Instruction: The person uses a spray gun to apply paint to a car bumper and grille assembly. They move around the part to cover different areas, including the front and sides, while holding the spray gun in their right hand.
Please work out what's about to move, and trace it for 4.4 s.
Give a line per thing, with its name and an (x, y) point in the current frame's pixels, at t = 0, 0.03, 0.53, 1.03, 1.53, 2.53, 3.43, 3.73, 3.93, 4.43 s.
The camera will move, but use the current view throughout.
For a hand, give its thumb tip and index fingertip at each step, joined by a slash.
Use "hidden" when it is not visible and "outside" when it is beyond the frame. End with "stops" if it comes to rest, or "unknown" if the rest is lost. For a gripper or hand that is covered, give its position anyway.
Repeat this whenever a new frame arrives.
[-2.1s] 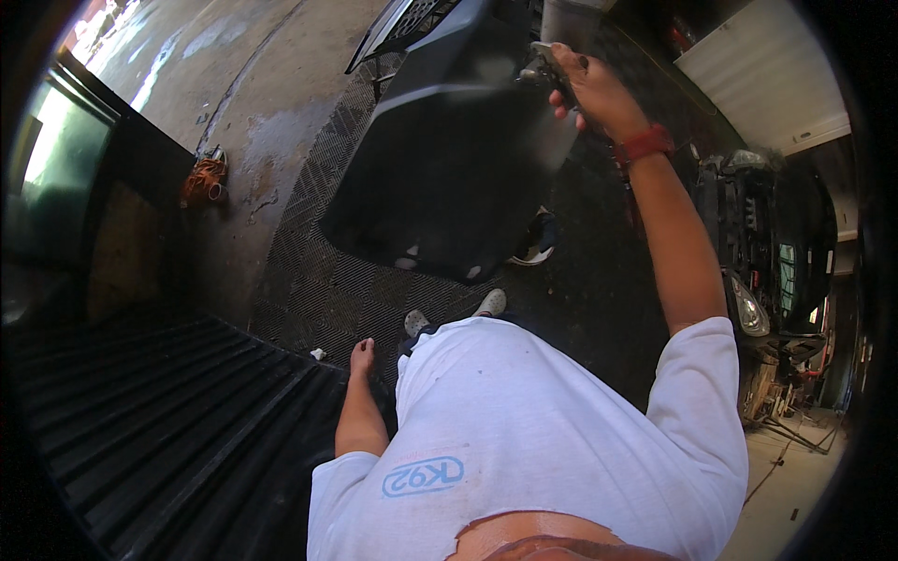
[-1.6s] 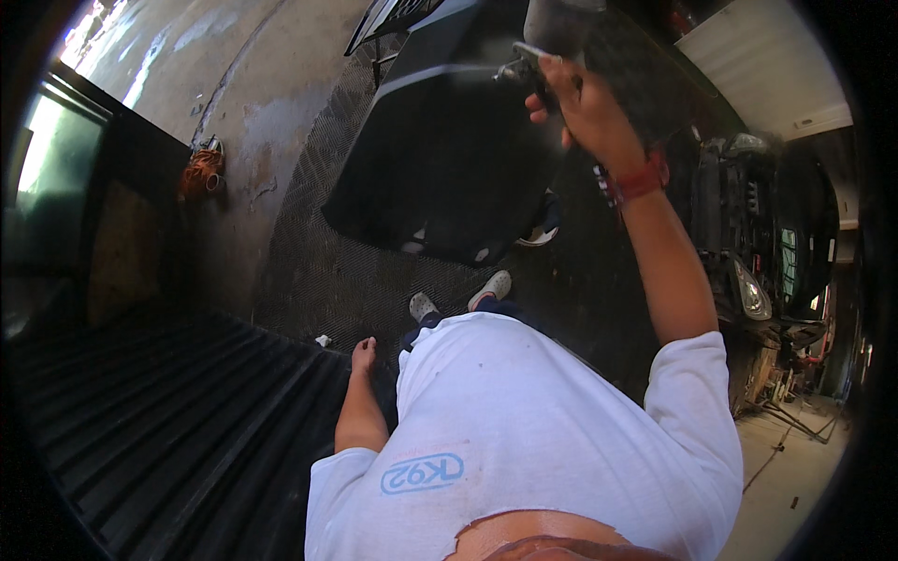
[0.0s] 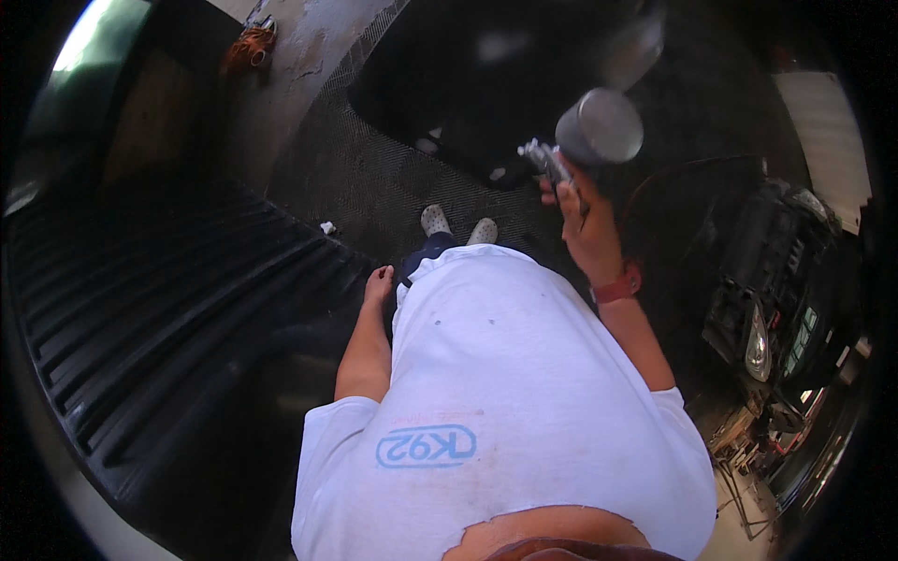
silver paint spray gun: (575, 144) (573, 159) (547, 219) (560, 219) (544, 218) (557, 223) (540, 221) (524, 216) (518, 215) (495, 201)
left hand: (391, 266)/(386, 268) (392, 270)/(387, 272) (388, 299)/(383, 299) (379, 287)/(374, 284) (373, 301)/(371, 299) (365, 296)/(363, 294) (362, 296)/(360, 295) (364, 296)/(362, 294) (363, 297)/(361, 295) (361, 306)/(358, 302)
right hand: (562, 185)/(559, 159) (560, 199)/(557, 174) (530, 252)/(533, 229) (529, 250)/(540, 227) (519, 246)/(527, 228) (527, 250)/(538, 234) (511, 244)/(524, 228) (496, 241)/(509, 222) (491, 239)/(502, 220) (468, 227)/(479, 212)

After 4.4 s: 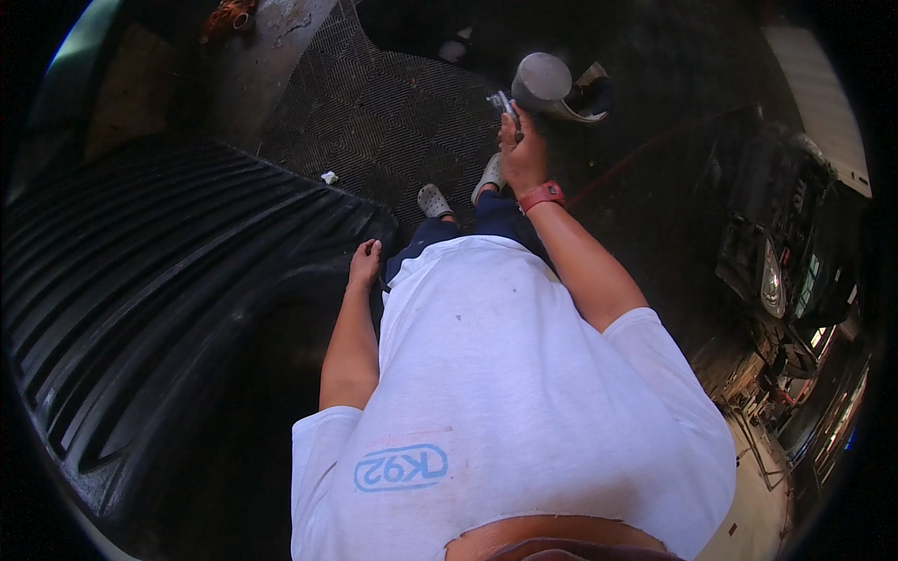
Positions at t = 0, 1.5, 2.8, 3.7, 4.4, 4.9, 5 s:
silver paint spray gun: (528, 94) (469, 57) (535, 77) (553, 42) (534, 16) (538, 36) (542, 41)
right hand: (504, 120)/(510, 109) (446, 80)/(457, 73) (506, 95)/(510, 88) (525, 59)/(524, 58) (514, 35)/(513, 41) (519, 56)/(517, 61) (519, 61)/(518, 62)

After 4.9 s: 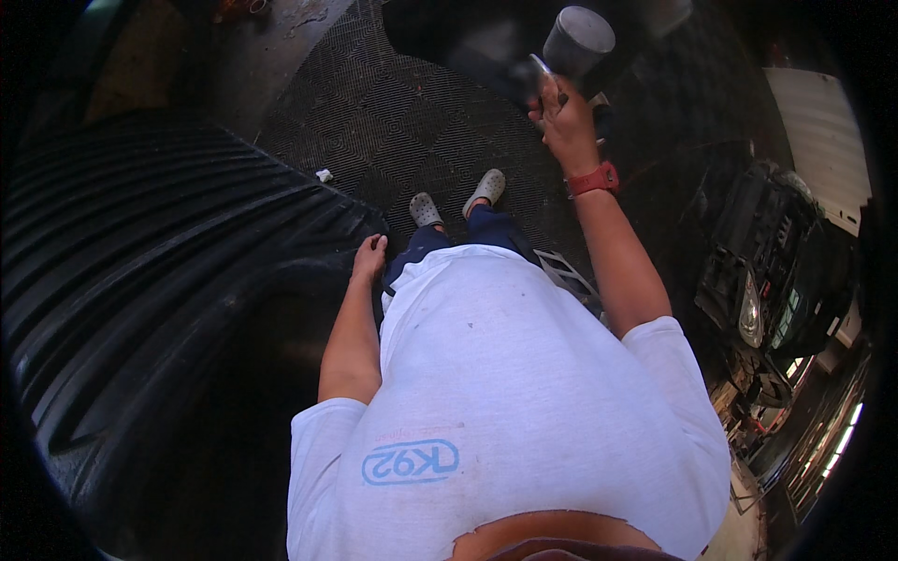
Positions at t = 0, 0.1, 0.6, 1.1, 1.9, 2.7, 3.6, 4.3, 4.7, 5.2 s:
silver paint spray gun: (561, 60) (564, 66) (582, 71) (580, 50) (521, 46) (502, 71) (511, 110) (538, 109) (512, 82) (585, 74)
right hand: (541, 78)/(537, 81) (540, 82)/(537, 83) (559, 83)/(554, 82) (563, 63)/(555, 68) (498, 67)/(501, 68) (476, 94)/(485, 85) (482, 130)/(493, 121) (509, 128)/(517, 117) (487, 101)/(493, 95) (555, 83)/(554, 81)

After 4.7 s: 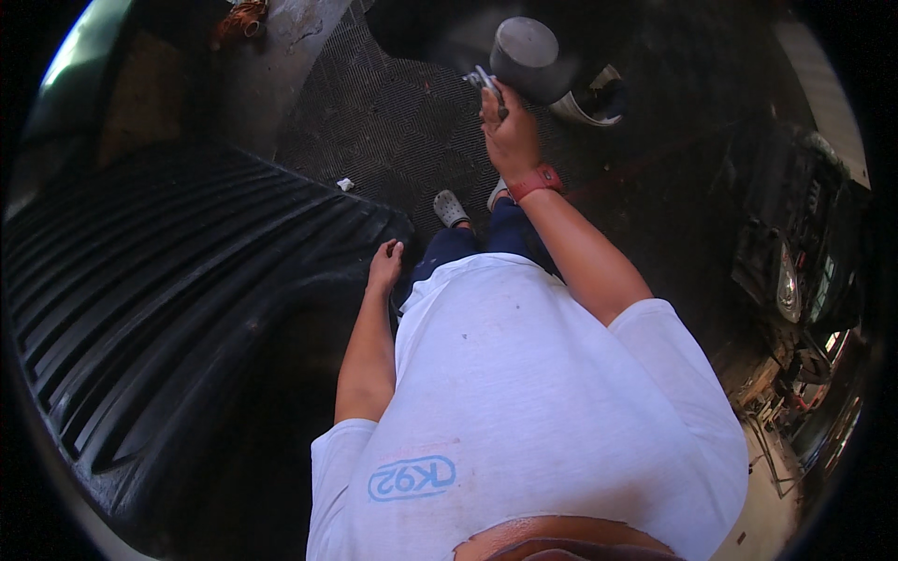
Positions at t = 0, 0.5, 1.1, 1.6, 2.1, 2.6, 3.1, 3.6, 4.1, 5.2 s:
silver paint spray gun: (509, 70) (585, 51) (569, 70) (630, 117) (576, 119) (588, 94) (613, 93) (568, 98) (609, 120) (682, 77)
left hand: (400, 243)/(394, 241) (405, 247)/(398, 245) (403, 243)/(396, 240) (402, 241)/(394, 240) (422, 221)/(412, 218) (429, 220)/(417, 217) (422, 226)/(410, 223) (420, 219)/(409, 216) (428, 222)/(416, 220) (482, 173)/(466, 173)
right hand: (486, 94)/(492, 86) (553, 66)/(553, 62) (546, 96)/(548, 88) (603, 136)/(603, 124) (560, 153)/(564, 136) (568, 124)/(565, 114) (592, 113)/(584, 108) (546, 134)/(549, 117) (590, 148)/(591, 133) (678, 107)/(663, 93)

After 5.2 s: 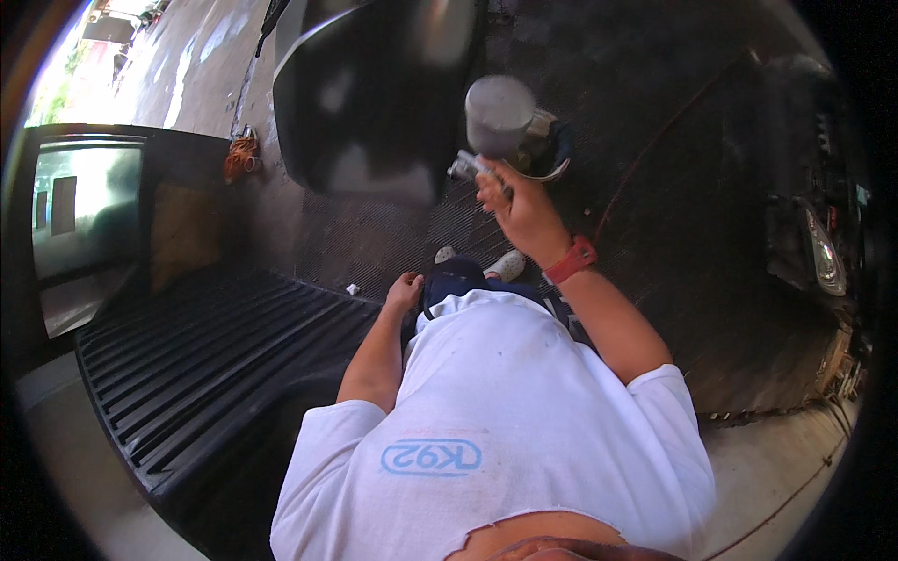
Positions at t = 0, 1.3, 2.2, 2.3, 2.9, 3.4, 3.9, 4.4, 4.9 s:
silver paint spray gun: (490, 139) outside outside outside outside outside outside outside outside
left hand: (422, 274)/(415, 274) (478, 235)/(476, 237) (497, 228)/(490, 236) (499, 227)/(492, 235) (541, 236)/(533, 243) (520, 234)/(515, 242) (497, 222)/(496, 228) (497, 233)/(495, 238) (494, 219)/(496, 222)
right hand: (481, 183)/(483, 166) outside outside outside outside outside outside outside outside

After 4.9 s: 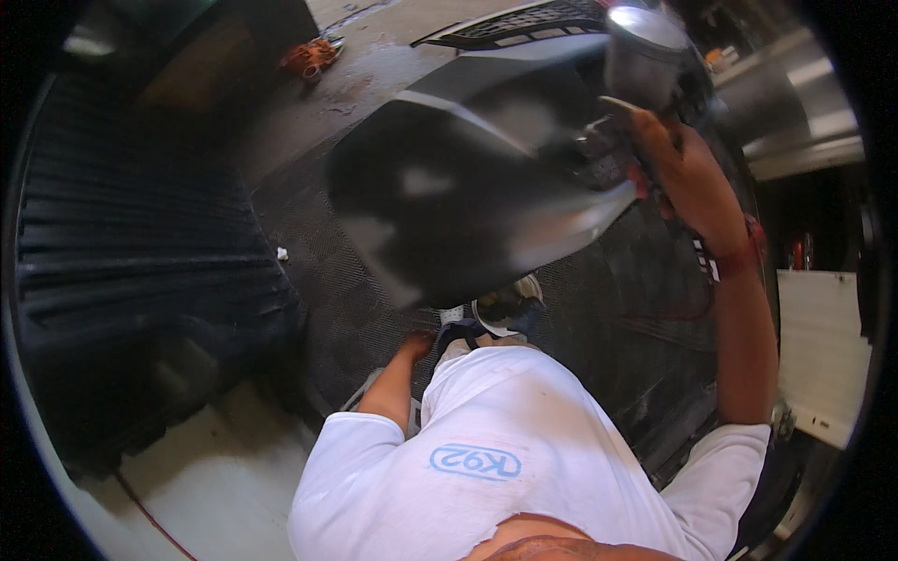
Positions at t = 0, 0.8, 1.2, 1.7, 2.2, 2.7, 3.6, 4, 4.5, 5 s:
silver paint spray gun: (629, 98) (661, 299) (636, 314) (653, 316) (647, 295) (639, 305) (674, 194) (493, 123) (429, 108) (398, 122)
left hand: (434, 334)/(432, 334) (440, 349)/(439, 346) (448, 341)/(443, 344) (412, 339)/(407, 344) (390, 312)/(380, 314) (377, 266)/(368, 272) (381, 266)/(378, 272) (374, 262)/(372, 271) (311, 274)/(308, 283) (314, 261)/(312, 270)
right hand: (640, 112)/(630, 134) (668, 321)/(643, 312) (638, 331)/(619, 335) (660, 325)/(633, 324) (645, 334)/(624, 311) (622, 338)/(613, 320) (648, 238)/(636, 219) (454, 166)/(486, 158) (395, 154)/(430, 137) (377, 171)/(404, 164)

